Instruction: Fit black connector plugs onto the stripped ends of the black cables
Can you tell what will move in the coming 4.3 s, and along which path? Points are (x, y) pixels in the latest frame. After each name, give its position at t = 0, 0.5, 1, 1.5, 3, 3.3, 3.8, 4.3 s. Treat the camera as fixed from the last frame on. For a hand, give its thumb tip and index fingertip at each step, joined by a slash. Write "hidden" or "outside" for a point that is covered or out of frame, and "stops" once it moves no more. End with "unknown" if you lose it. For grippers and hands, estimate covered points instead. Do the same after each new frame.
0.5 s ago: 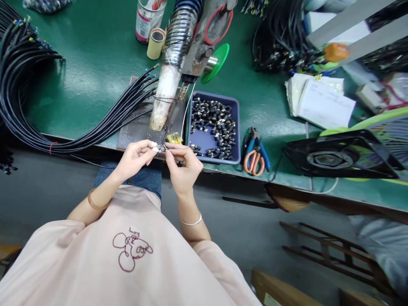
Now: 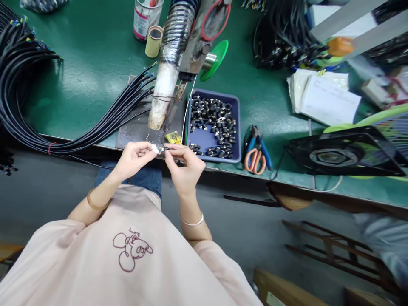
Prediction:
left hand: (162, 152)/(156, 157) (163, 151)/(156, 156) (161, 155)/(158, 157) (158, 154)/(157, 156) (158, 149)/(157, 152) (162, 149)/(159, 146) (164, 146)/(160, 144) (164, 146)/(158, 148)

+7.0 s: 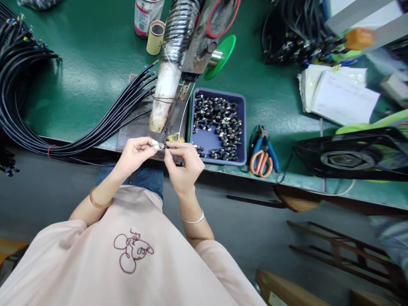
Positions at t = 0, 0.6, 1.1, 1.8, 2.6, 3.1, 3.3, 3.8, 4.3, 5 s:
black connector plug: (163, 146) (164, 144) (164, 146) (166, 151) (165, 153) (162, 155) (163, 154) (166, 149) (165, 144) (164, 145)
left hand: (163, 149)/(157, 151) (167, 145)/(158, 147) (165, 148)/(159, 149) (166, 155)/(161, 157) (163, 157)/(158, 157) (165, 159)/(155, 160) (164, 158)/(156, 158) (165, 150)/(156, 151) (164, 145)/(156, 148) (161, 148)/(156, 149)
right hand: (167, 150)/(165, 155) (166, 147)/(163, 152) (165, 150)/(164, 156) (169, 154)/(168, 156) (169, 153)/(172, 158) (166, 157)/(166, 164) (168, 157)/(168, 162) (171, 154)/(171, 155) (169, 150)/(167, 155) (167, 153)/(166, 160)

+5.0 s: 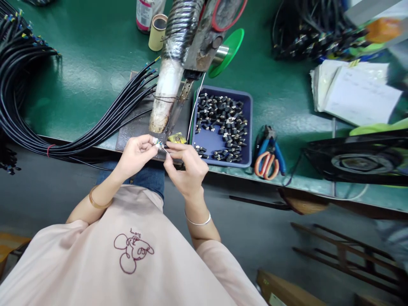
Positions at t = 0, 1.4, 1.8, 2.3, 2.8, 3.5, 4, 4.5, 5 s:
left hand: (161, 149)/(156, 150) (163, 149)/(157, 149) (163, 153)/(157, 155) (160, 158)/(159, 156) (159, 159)/(159, 158) (161, 151)/(158, 153) (162, 148)/(160, 149) (164, 149)/(158, 151) (162, 151)/(157, 152)

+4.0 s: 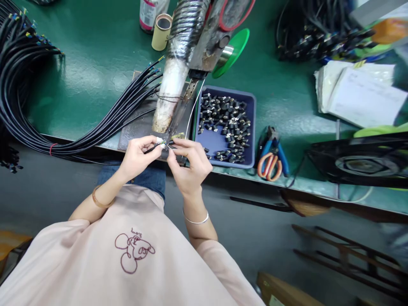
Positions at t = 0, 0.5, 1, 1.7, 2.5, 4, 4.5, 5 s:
black connector plug: (170, 143) (169, 144) (169, 145) (169, 152) (169, 145) (169, 143) (169, 144) (169, 148)
silver solder wire: (193, 109) (194, 109) (192, 109) (183, 113) (192, 109) stops
left hand: (165, 148)/(163, 149) (167, 149)/(160, 151) (165, 151)/(160, 152) (165, 157)/(165, 158) (163, 149)/(162, 150) (164, 148)/(164, 148) (163, 149)/(163, 149) (166, 153)/(162, 155)

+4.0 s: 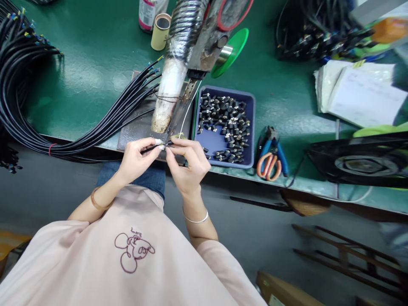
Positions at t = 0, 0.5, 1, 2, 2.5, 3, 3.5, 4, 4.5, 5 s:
black connector plug: (168, 144) (168, 144) (168, 148) (162, 159) (167, 158) (165, 154) (166, 153) (168, 150) (169, 146) (168, 144)
silver solder wire: (189, 108) (190, 109) (190, 110) (191, 116) (196, 111) (196, 111) (194, 114) (191, 110) stops
left hand: (163, 149)/(163, 148) (162, 149)/(162, 149) (164, 153)/(161, 156) (157, 163)/(152, 165) (161, 165)/(157, 162) (161, 160)/(157, 159) (161, 159)/(159, 155) (164, 153)/(161, 154) (167, 149)/(160, 151) (168, 148)/(160, 149)
right hand: (168, 149)/(167, 154) (169, 151)/(169, 158) (169, 154)/(169, 159) (187, 163)/(186, 161) (166, 163)/(160, 153) (162, 161)/(159, 158) (188, 167)/(189, 158) (170, 156)/(168, 161) (172, 153)/(172, 159) (170, 151)/(170, 157)

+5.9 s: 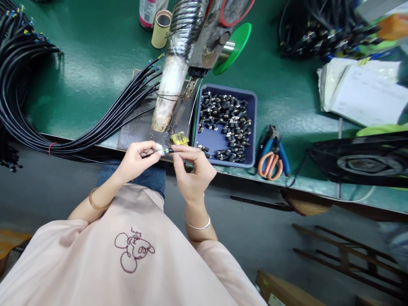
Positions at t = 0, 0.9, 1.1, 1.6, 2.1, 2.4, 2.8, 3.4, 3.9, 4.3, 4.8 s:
black connector plug: (170, 150) (171, 162) (166, 161) (167, 154) (167, 149) (168, 145) stops
silver solder wire: (193, 107) (205, 103) stops
left hand: (166, 154)/(162, 157) (167, 164)/(160, 167) (162, 162)/(160, 164) (163, 158)/(161, 157) (165, 153)/(159, 153) (166, 149)/(158, 149) (168, 146)/(158, 148) (168, 147)/(159, 148) (170, 146)/(159, 148) (170, 146)/(159, 148) (167, 148)/(159, 150)
right hand: (175, 156)/(174, 158) (168, 162)/(169, 156) (164, 160)/(164, 162) (189, 162)/(192, 156) (170, 155)/(168, 159) (170, 152)/(169, 156) (172, 149)/(170, 154) (171, 150)/(171, 155) (170, 149)/(169, 153) (170, 148)/(168, 152) (171, 149)/(171, 156)

